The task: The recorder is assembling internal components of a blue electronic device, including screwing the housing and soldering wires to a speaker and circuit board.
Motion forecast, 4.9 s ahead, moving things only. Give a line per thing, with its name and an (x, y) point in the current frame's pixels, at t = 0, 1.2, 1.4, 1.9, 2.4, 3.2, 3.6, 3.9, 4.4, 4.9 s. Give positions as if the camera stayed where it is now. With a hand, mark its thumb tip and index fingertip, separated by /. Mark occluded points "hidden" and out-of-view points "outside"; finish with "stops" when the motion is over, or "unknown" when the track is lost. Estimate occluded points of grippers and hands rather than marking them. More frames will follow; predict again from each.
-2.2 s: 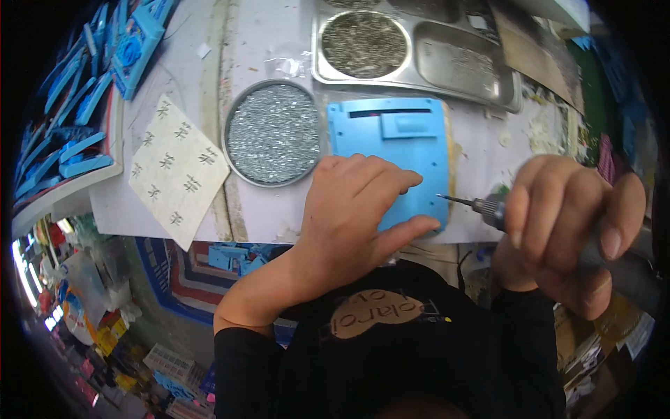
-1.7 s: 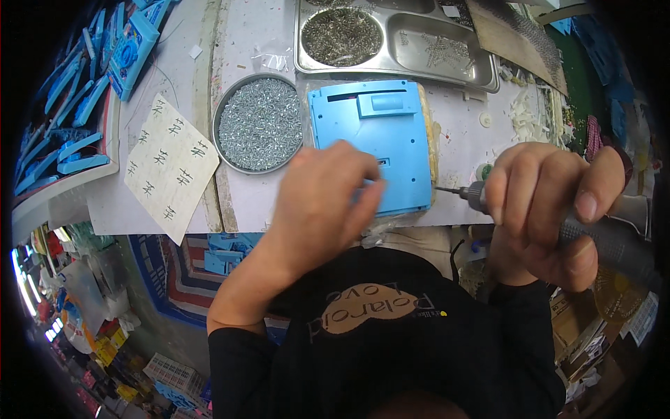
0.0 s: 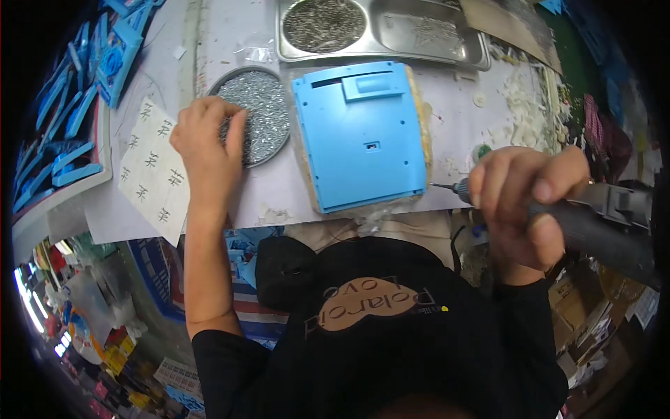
gray electric screwdriver: (576, 220) (569, 180) (553, 157) (567, 120) (594, 176) (581, 177) (573, 184) (570, 196) (560, 189) (566, 162)
left hand: (246, 115)/(240, 114) (367, 172)/(365, 166) (366, 171)/(366, 165) (375, 170)/(368, 164) (410, 175)/(407, 170) (381, 169)/(376, 170) (389, 184)/(387, 179) (391, 191)/(393, 185) (365, 150)/(360, 149) (388, 158)/(382, 157)
right hand: (542, 245)/(549, 187) (460, 188)/(485, 167) (433, 153)/(459, 133) (548, 161)/(526, 87) (585, 231)/(578, 158) (546, 273)/(550, 186) (553, 272)/(549, 182) (542, 259)/(539, 180) (487, 219)/(491, 161) (498, 221)/(492, 160)

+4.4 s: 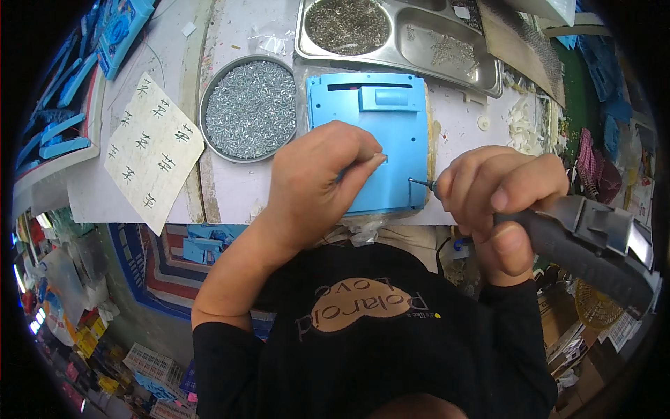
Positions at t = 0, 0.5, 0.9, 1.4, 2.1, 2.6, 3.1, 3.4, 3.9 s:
gray electric screwdriver: (565, 236) (574, 213) (598, 224) (599, 230) (604, 209) (562, 204) (549, 53) (585, 68) (550, 109)
left hand: (373, 160)/(370, 160) (395, 172)/(391, 171) (394, 191)/(389, 186) (394, 197)/(388, 196) (382, 173)/(379, 169) (378, 168)/(378, 161) (379, 169)/(378, 161) (374, 164)/(374, 153) (350, 176)/(344, 166)
right hand: (502, 254)/(507, 199) (509, 255)/(510, 198) (599, 294)/(608, 226) (601, 294)/(603, 227) (594, 232)/(584, 168) (435, 172)/(467, 148) (439, 43)/(462, 52) (588, 98)/(557, 39) (585, 235)/(533, 112)

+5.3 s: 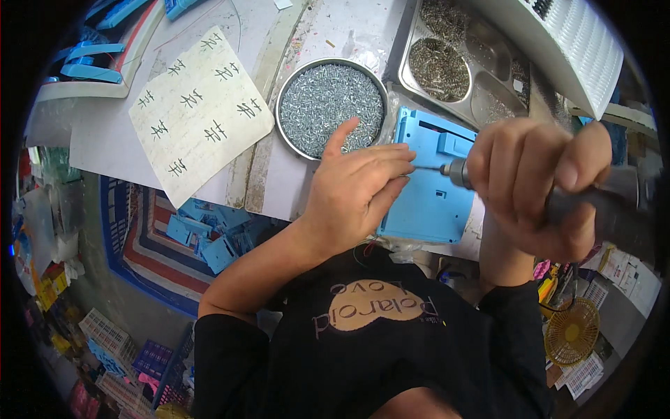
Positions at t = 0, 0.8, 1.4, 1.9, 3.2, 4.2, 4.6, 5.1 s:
closed blue toy device: (431, 178) (431, 178) (431, 178) (431, 178) (429, 176) (435, 179) (331, 208) hidden
gray electric screwdriver: (576, 197) (552, 309) (514, 263) (514, 348) (595, 245) (582, 272) (615, 282) (617, 193)
left hand: (395, 182)/(406, 174) (394, 204)/(400, 196) (331, 113)/(322, 112) (382, 230)/(386, 220) (424, 211)/(449, 190) (432, 208)/(447, 176) (273, 208)/(247, 178) (166, 82)/(136, 74)
right hand: (570, 215)/(550, 156) (539, 296)/(533, 238) (397, 235)/(427, 213) (519, 336)/(517, 277) (558, 207)/(562, 191) (545, 247)/(545, 225) (610, 274)/(617, 248) (589, 175)/(588, 141)

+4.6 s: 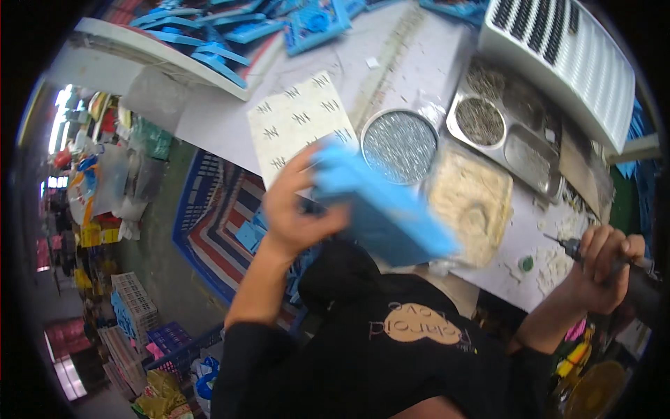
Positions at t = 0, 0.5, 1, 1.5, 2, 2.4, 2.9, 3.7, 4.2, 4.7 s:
closed blue toy device: (382, 207) outside stops
gray electric screwdriver: (623, 270) (616, 196) (557, 51) stops
open blue housing with circuit board: hidden hidden (281, 36) (428, 154) (462, 203) stops
left hand: (342, 200)/(330, 169) (280, 103)/(257, 90) (302, 11)/(289, 18) (407, 206)/(398, 146) (432, 256)/(446, 248) (431, 256)/(438, 251) (443, 278)/(456, 274) (410, 254)/(416, 243) stops
right hand: (623, 276)/(625, 245) (592, 185)/(592, 158) (585, 225)/(633, 222) (466, 169)/(436, 161) (495, 209)/(499, 220) (503, 224)/(503, 227) (509, 285)/(518, 243) (419, 265)/(427, 245) (584, 55)/(586, 46) unknown

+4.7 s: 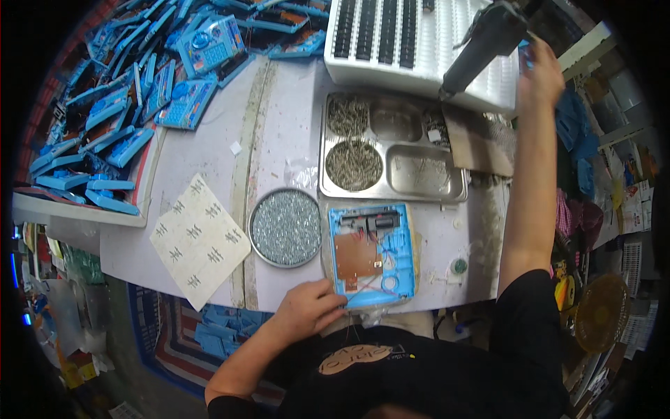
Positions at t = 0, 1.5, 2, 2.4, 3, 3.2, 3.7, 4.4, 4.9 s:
white plastic slider: hidden hidden hidden hidden hidden hidden hidden (392, 305) (436, 309)
left hand: (341, 313)/(341, 303) (323, 305)/(326, 296) (333, 315)/(336, 300) (392, 176)/(395, 171) (387, 191)/(393, 179) (375, 240)/(380, 228) (355, 273)/(353, 253) (355, 303)/(360, 300) (390, 321)/(400, 294)
right hand: (538, 40)/(535, 38) (533, 349)/(544, 349) (519, 359)/(540, 349) (489, 329)/(497, 301) (494, 199)/(497, 195) (479, 199)/(486, 197) (443, 281)/(452, 273) (415, 314)/(412, 289) (426, 318)/(424, 298)

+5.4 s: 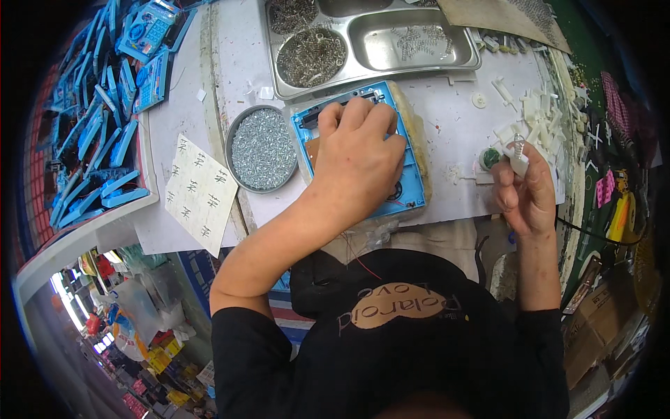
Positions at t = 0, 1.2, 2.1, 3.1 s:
white plastic slider: (518, 161) (490, 156) (390, 161) (399, 163)
small metal spring: (518, 142) (459, 138) (373, 166) hidden
left hand: (391, 158)/(396, 148) (394, 178)/(396, 172) (360, 159)/(354, 160) (369, 178)/(362, 165)
right hand: (536, 168)/(504, 143) (486, 162)/(485, 138) (410, 173)/(413, 155) (528, 67)/(535, 63)

